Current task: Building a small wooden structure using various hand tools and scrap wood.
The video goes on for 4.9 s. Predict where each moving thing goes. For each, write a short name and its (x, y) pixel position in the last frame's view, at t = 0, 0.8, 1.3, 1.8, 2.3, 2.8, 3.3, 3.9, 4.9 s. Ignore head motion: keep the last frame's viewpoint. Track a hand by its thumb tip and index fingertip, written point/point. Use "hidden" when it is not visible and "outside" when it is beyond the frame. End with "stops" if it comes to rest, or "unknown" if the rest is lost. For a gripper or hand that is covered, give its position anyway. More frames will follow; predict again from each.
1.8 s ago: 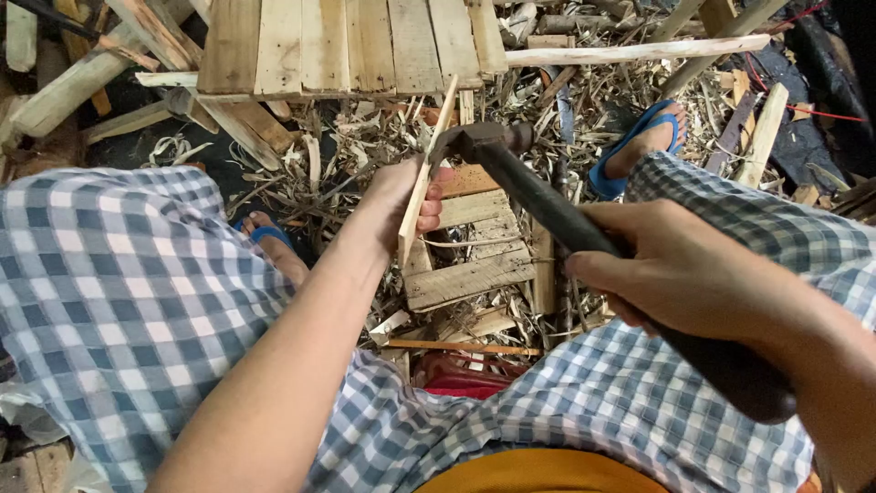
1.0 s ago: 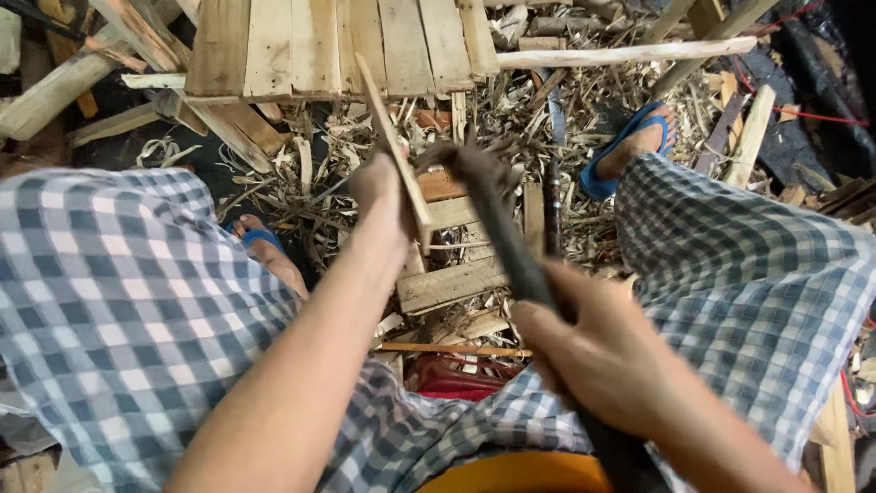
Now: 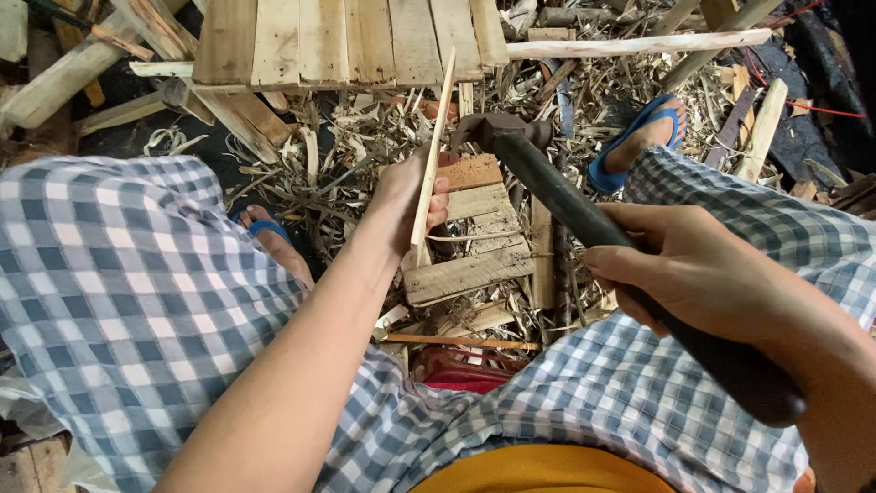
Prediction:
claw hammer with black handle: (591, 226) (577, 236) (568, 246) (559, 247) (538, 271) (582, 266) (588, 248) (596, 237) (588, 238)
thin pale wooden slat: (434, 153) (429, 155) (428, 152) (428, 150) (418, 156) (423, 157) (438, 153) (441, 167) (454, 177)
left hand: (428, 143)/(451, 157) (420, 150)/(444, 172) (415, 143)/(438, 173) (416, 144)/(439, 169) (411, 149)/(437, 162) (408, 142)/(412, 155) (428, 138)/(453, 155) (422, 150)/(449, 173) (453, 160)/(465, 175)
right hand: (589, 261)/(596, 277) (573, 273)/(572, 285) (569, 294)/(544, 273) (565, 305)/(543, 292) (532, 314)/(511, 304) (600, 282)/(581, 315) (610, 264)/(547, 254) (627, 267)/(563, 239) (607, 271)/(553, 240)

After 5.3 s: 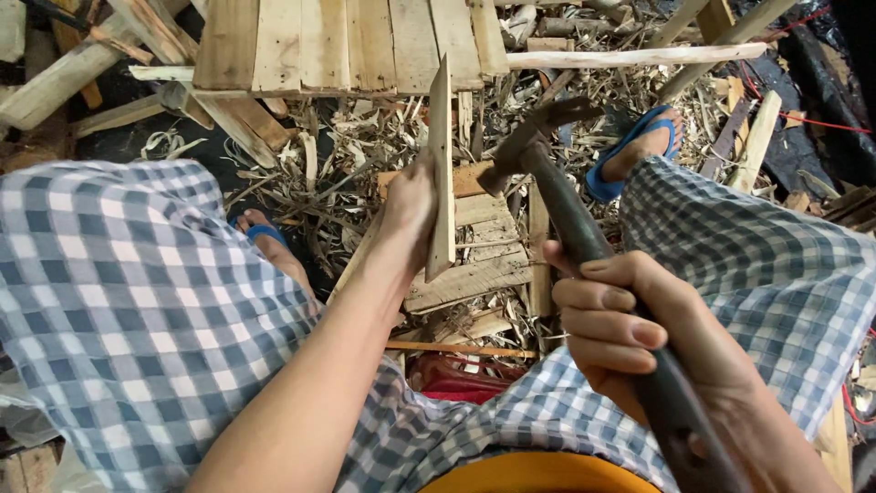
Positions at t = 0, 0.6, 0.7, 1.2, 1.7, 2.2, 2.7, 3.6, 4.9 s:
claw hammer with black handle: (589, 249) (586, 231) (588, 223) (581, 227) (580, 225) (572, 229) (584, 226) (577, 226) (561, 241)
thin pale wooden slat: (442, 167) (450, 179) (449, 187) (450, 188) (450, 189) (450, 193) (452, 189) (425, 144) (426, 167)
left hand: (425, 164)/(444, 169) (442, 164)/(462, 187) (444, 165)/(459, 192) (447, 165)/(461, 192) (447, 166)/(459, 191) (445, 170)/(456, 199) (442, 171)/(461, 176) (424, 150)/(426, 156) (410, 151)/(420, 166)
right hand: (598, 272)/(558, 249) (582, 263)/(542, 238) (591, 257)/(540, 229) (588, 262)/(535, 235) (583, 260)/(534, 236) (577, 272)/(531, 242) (594, 255)/(627, 283) (577, 286)/(569, 214) (574, 293)/(547, 214)

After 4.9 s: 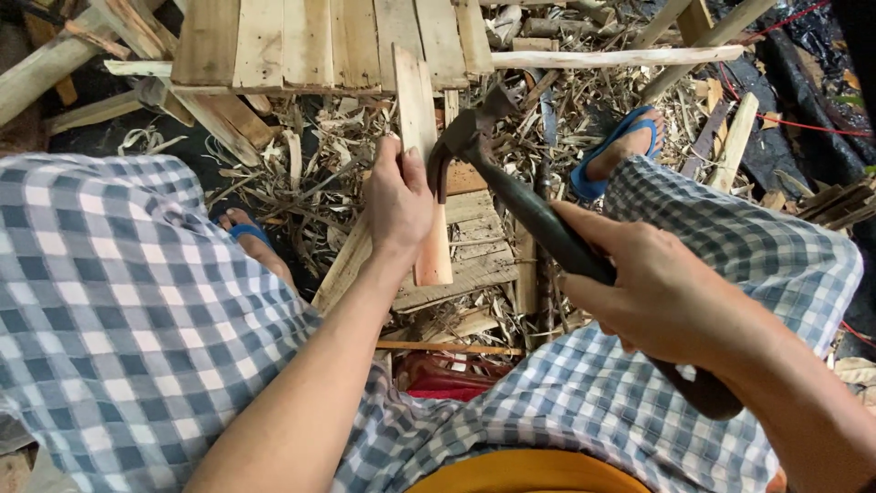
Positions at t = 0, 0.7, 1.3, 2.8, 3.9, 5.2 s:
claw hammer with black handle: (558, 237) (574, 288) (580, 242) (535, 237) (486, 264) (495, 272)
thin pale wooden slat: (423, 164) (395, 130) (392, 120) (413, 148) (437, 125) (471, 94)
left hand: (407, 148)/(417, 163) (394, 132)/(390, 141) (416, 159)/(417, 164) (435, 174)/(430, 174) (448, 132)/(451, 124) (457, 156)/(469, 166)
right hand: (572, 288)/(544, 210) (581, 330)/(554, 275) (600, 245)/(574, 270) (550, 242)/(526, 263) (477, 305)/(490, 271) (492, 191)/(476, 167)

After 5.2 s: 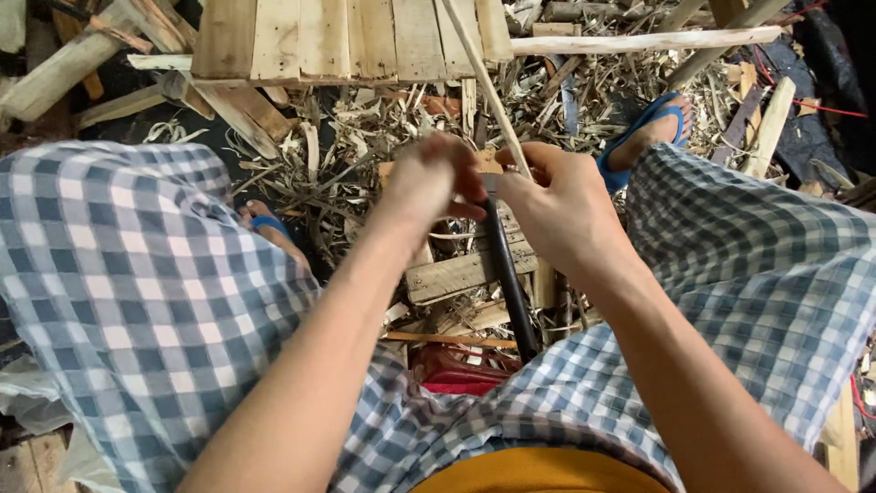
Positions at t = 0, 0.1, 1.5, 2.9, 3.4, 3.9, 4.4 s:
thin pale wooden slat: (486, 85) (474, 89) (480, 116) (464, 136) stops
left hand: (471, 149)/(484, 160) (457, 117)/(477, 139) (491, 167)/(491, 158) (474, 179)/(486, 180) (479, 177)/(496, 181) (481, 180)/(498, 188) (482, 172)/(489, 182)
right hand: (507, 186)/(491, 161) (511, 203)/(505, 172) (503, 219)/(494, 239) (502, 237)/(493, 219) (499, 240)/(493, 223) (499, 236)/(488, 222) (504, 245)/(491, 234)

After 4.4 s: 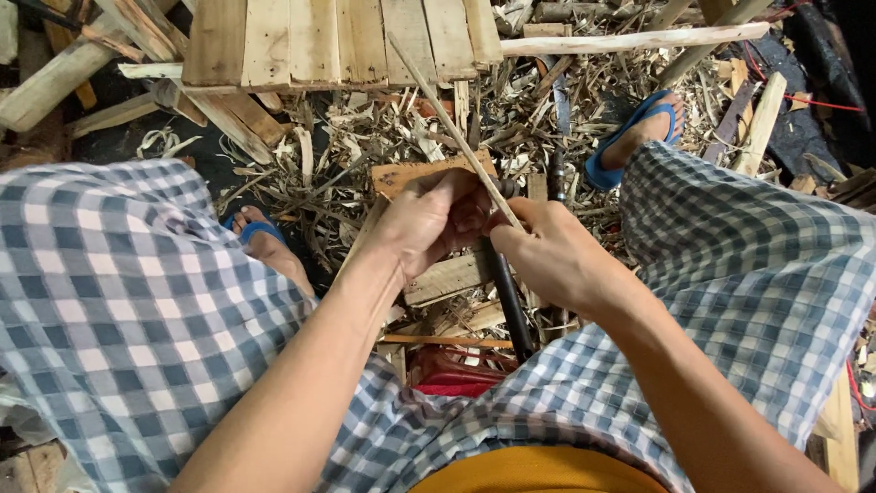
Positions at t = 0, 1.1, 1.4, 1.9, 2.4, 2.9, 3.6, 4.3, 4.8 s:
claw hammer with black handle: (500, 270) (500, 270) (500, 270) (500, 270) (500, 270) (500, 270) (530, 222) (582, 185) (584, 183)
thin pale wooden slat: (457, 134) (458, 138) (452, 152) (445, 174) (455, 156) (397, 171) (391, 149) (444, 172) (450, 178)
left hand: (473, 172)/(482, 183) (472, 176)/(486, 199) (469, 188)/(456, 207) (463, 202)/(448, 207) (447, 186)/(456, 192) (399, 141)/(396, 155) (403, 144)/(381, 111) (456, 170)/(450, 134) (458, 193)/(453, 144)
right hand: (496, 245)/(484, 235) (504, 225)/(496, 225) (494, 236)/(490, 228) (489, 257)/(489, 245) (497, 238)/(494, 226) (481, 249)/(498, 169) (534, 225)/(536, 229) (588, 179)/(559, 191) (594, 172)/(559, 184)

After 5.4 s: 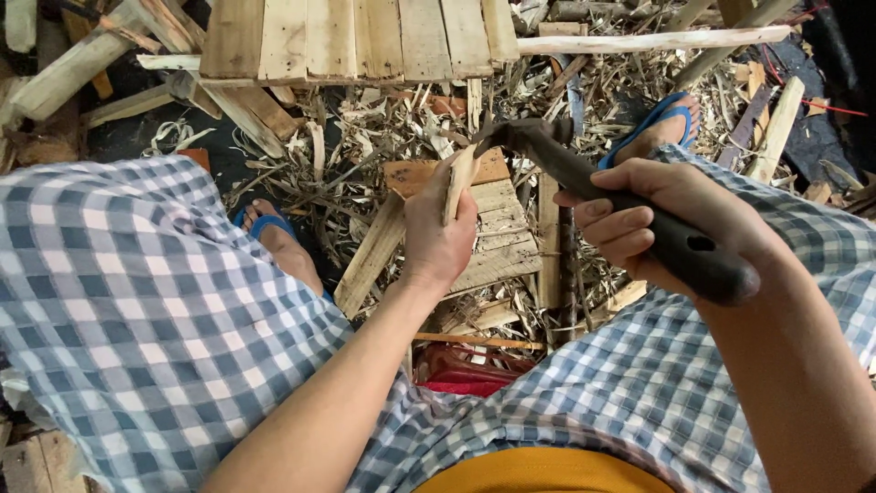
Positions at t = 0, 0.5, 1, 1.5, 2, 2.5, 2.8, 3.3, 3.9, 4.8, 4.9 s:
claw hammer with black handle: (602, 189) (618, 195) (632, 198) (609, 205) (600, 215) (616, 198) (615, 203) (595, 212) (604, 201) (573, 217) (569, 214)
left hand: (468, 185)/(481, 154) (458, 186)/(471, 136) (447, 185)/(458, 136) (475, 194)/(474, 144) (468, 183)/(471, 137) (461, 190)/(460, 130) (474, 190)/(477, 145) (471, 186)/(478, 146) (472, 201)/(472, 142) (477, 197)/(456, 145) (476, 196)/(456, 146)
right hand: (607, 175)/(570, 187) (633, 184)/(582, 195) (638, 190)/(592, 204) (616, 197)/(571, 213) (610, 204)/(562, 219) (628, 183)/(585, 201) (623, 184)/(585, 199) (607, 199)/(557, 220) (611, 184)/(563, 202) (566, 215)/(570, 226) (565, 211)/(568, 224)

